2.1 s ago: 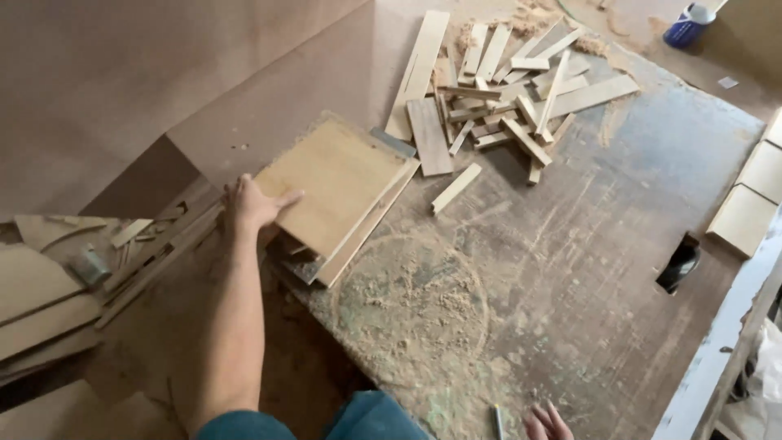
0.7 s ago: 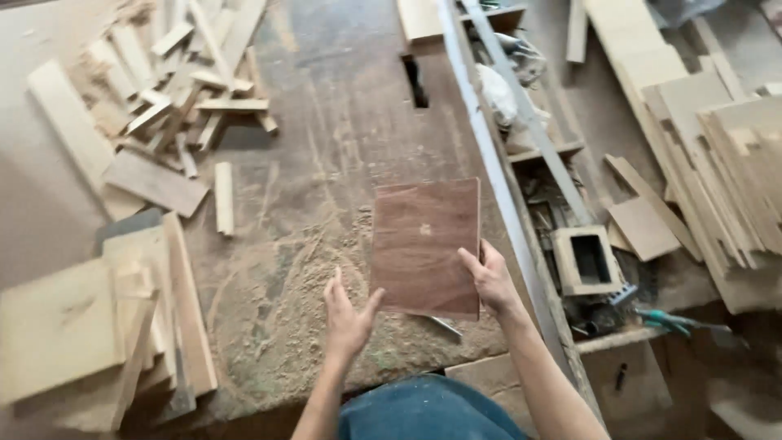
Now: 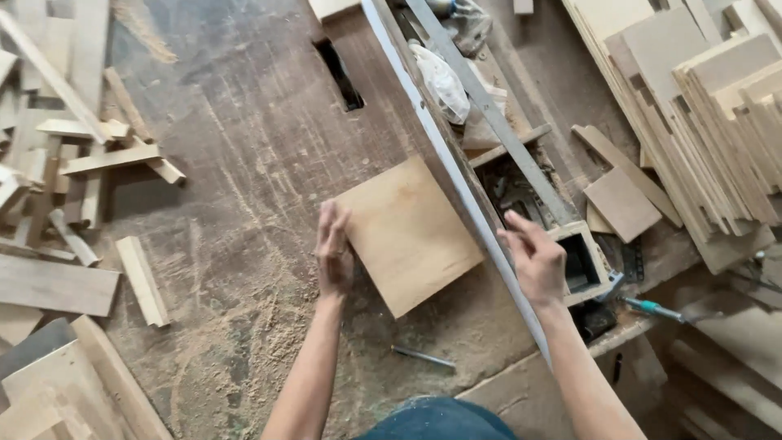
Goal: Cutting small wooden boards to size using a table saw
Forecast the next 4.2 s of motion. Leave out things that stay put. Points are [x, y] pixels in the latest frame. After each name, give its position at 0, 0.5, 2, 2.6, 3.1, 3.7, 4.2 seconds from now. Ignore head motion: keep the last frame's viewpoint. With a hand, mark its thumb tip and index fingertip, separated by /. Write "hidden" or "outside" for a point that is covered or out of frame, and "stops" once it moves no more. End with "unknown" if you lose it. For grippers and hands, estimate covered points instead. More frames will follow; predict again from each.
plywood board with one dark brown face: [409, 235] [417, 217] [348, 91] [331, 49] [316, 25] [294, 27] [265, 32]
left hand: [344, 236]/[350, 211] [415, 289]/[374, 258] [356, 172]/[320, 139] [337, 123]/[296, 95] [324, 96]/[277, 52] [306, 107]/[262, 69] [264, 104]/[245, 61]
right hand: [508, 233]/[507, 214] [463, 313]/[458, 294] [408, 137]/[399, 113] [380, 95]/[377, 70] [376, 74]/[367, 45] outside outside

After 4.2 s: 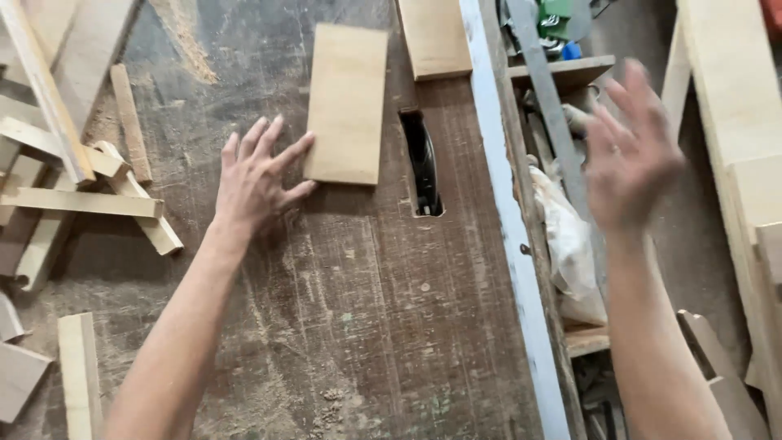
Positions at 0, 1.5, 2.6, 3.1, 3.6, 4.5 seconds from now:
plywood board with one dark brown face: [347, 104] [503, 388] [470, 224] [461, 177] [454, 147] [454, 120]
left hand: [314, 187]/[309, 130] outside/[468, 396] [454, 314]/[442, 261] [393, 268]/[386, 240] [388, 124]/[379, 111] [412, 63]/[400, 71]
right hand: [601, 109]/[635, 66] outside/[521, 424] [487, 303]/[489, 257] [478, 256]/[479, 210] [471, 228]/[474, 174] [461, 205]/[470, 150]

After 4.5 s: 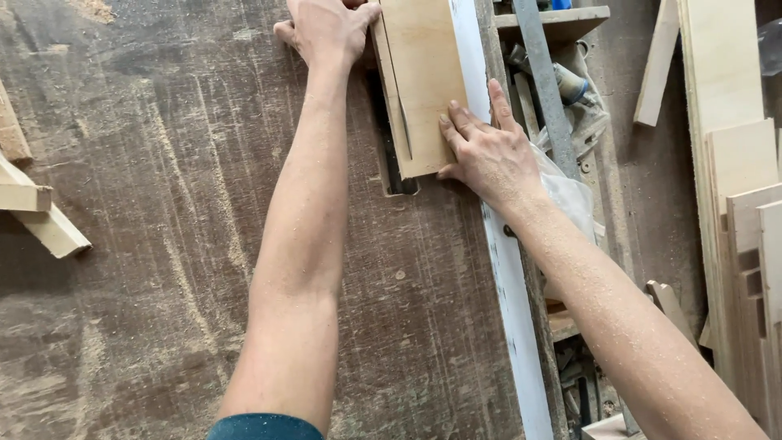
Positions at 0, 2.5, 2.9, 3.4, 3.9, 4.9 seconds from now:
plywood board with one dark brown face: [424, 79] [415, 21] stops
small pale square board: hidden hidden hidden hidden outside [509, 382]
left hand: [374, 6]/[359, 16] outside unknown
right hand: [434, 179]/[443, 115] outside outside outside outside [473, 307]/[477, 274]

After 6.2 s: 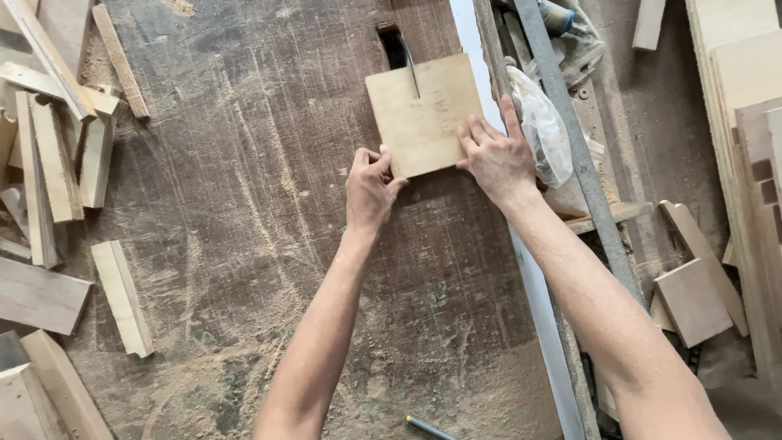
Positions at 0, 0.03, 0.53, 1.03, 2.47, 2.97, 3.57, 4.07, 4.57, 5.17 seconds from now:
small pale square board: [426, 116] [425, 113] [414, 73] [407, 47] outside stops
pale rectangular wood block: hidden hidden hidden [380, 54] [175, 136] stops
left hand: [402, 185]/[389, 150] [402, 182]/[388, 147] [394, 142]/[375, 109] [383, 117]/[371, 72] outside outside outside outside outside outside
right hand: [458, 164]/[460, 128] [458, 161]/[459, 125] [448, 130]/[447, 85] [439, 100]/[441, 56] unknown

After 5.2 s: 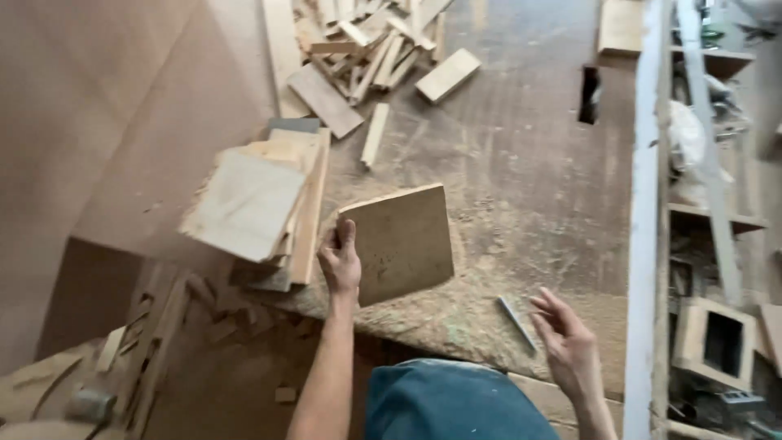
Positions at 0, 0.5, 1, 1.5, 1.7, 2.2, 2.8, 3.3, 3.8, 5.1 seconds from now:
speckled square board with rounded corners: [397, 244] [538, 233] [567, 216] [564, 221] [564, 229] [575, 236] [578, 227] [591, 217] [591, 204] [592, 162]
left hand: [349, 221]/[351, 244] [499, 210]/[495, 199] [523, 198]/[520, 181] [519, 201]/[517, 187] [528, 198]/[529, 185] [524, 219]/[528, 222] [537, 224]/[533, 224] [555, 264]/[539, 220] [549, 251]/[542, 210] [551, 205]/[547, 167]
right hand: [532, 315]/[539, 286] [583, 281]/[594, 263] [619, 269]/[619, 254] [615, 269]/[614, 260] [596, 272]/[597, 268] [581, 277]/[588, 273] [597, 263]/[604, 255] [616, 276]/[630, 261] [607, 263]/[615, 226] [616, 212]/[619, 187]

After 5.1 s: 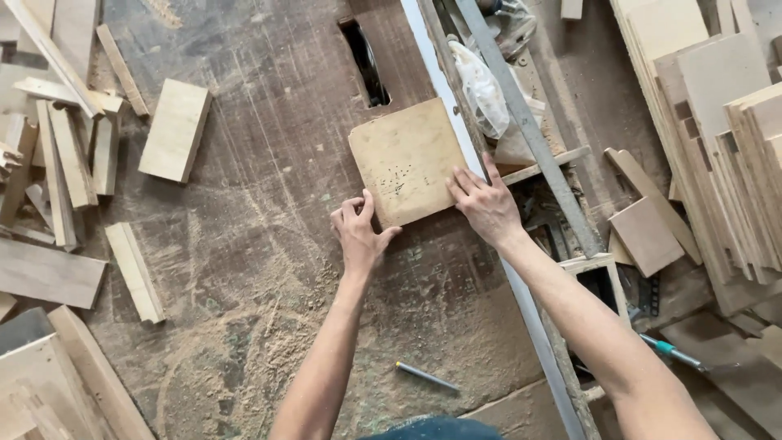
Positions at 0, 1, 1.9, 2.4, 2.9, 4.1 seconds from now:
speckled square board with rounded corners: [409, 163] [409, 143] [390, 111] [375, 73] [364, 43] [392, 200]
left hand: [397, 233]/[368, 192] [394, 213]/[362, 174] [379, 180]/[348, 142] [363, 145]/[334, 105] [355, 113]/[321, 76] [399, 259]/[380, 210]
right hand: [460, 206]/[449, 180] [446, 205]/[439, 174] [437, 155]/[431, 130] [421, 118]/[414, 90] [397, 82]/[404, 60] outside

